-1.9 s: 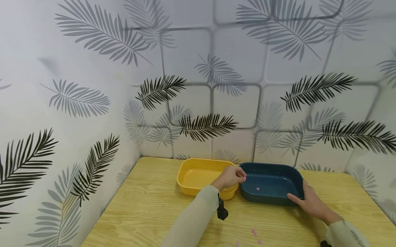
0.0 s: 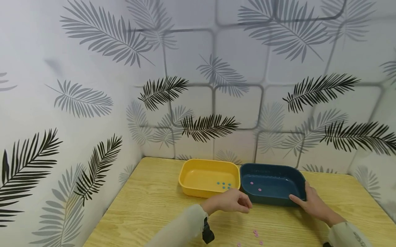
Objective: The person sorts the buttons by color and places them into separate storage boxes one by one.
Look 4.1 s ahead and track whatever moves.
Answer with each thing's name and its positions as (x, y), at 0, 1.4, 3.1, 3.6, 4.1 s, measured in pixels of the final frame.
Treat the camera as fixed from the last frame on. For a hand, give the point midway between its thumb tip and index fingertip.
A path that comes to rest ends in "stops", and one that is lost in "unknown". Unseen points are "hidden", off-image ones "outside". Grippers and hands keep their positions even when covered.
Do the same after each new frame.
small pink button: (239, 245) (240, 246) (243, 227) (247, 209) (250, 199)
left hand: (247, 203) (237, 236) (241, 219) (245, 203) (247, 193)

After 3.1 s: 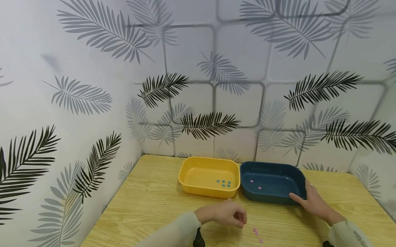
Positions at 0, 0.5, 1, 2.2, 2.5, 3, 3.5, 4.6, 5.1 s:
small pink button: (243, 226) (247, 208) (250, 197) (250, 183) (249, 180) (249, 179) (249, 178) (249, 176) hidden
left hand: (241, 217) (245, 201) (247, 192) (247, 179) (247, 176) (247, 174) (247, 174) (247, 173) (251, 180)

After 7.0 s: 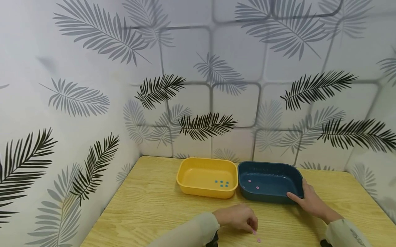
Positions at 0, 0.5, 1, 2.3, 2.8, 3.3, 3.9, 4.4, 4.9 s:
small pink button: (254, 230) (250, 228) (248, 226) (250, 185) (248, 182) (247, 178) stops
left hand: (251, 224) (246, 220) (244, 218) (248, 182) (246, 177) (245, 174) (245, 172) (245, 172) (248, 181)

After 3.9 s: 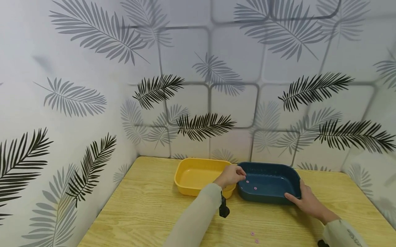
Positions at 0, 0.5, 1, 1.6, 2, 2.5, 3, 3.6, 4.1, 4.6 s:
small pink button: (252, 233) (252, 233) (252, 233) (252, 233) (253, 234) (253, 235) (253, 235) (252, 235) (252, 228) (251, 217)
left hand: (243, 173) (243, 173) (246, 182) (250, 219) (250, 226) (249, 226) (249, 226) (248, 225) (247, 220) (248, 209)

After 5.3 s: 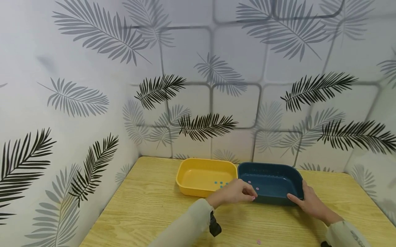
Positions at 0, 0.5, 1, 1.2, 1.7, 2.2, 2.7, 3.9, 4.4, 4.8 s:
small pink button: (255, 198) (251, 185) (249, 183) (247, 181) (246, 180) (246, 179) (246, 178) hidden (243, 188) (243, 188)
left hand: (252, 193) (249, 181) (246, 179) (245, 177) (244, 176) (245, 175) (245, 175) (250, 184) (257, 209) (257, 229)

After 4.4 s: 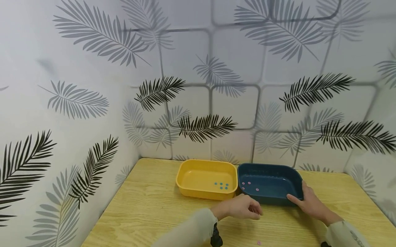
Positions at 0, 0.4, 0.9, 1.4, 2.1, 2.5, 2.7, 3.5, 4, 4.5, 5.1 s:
small pink button: (259, 243) (259, 243) (261, 244) (261, 244) (260, 244) (260, 244) (260, 239) (263, 210) (259, 191) (256, 183) (253, 182)
left hand: (257, 210) (257, 230) (256, 234) (256, 235) (256, 234) (255, 233) (255, 229) (259, 204) (255, 187) (253, 179) (250, 178)

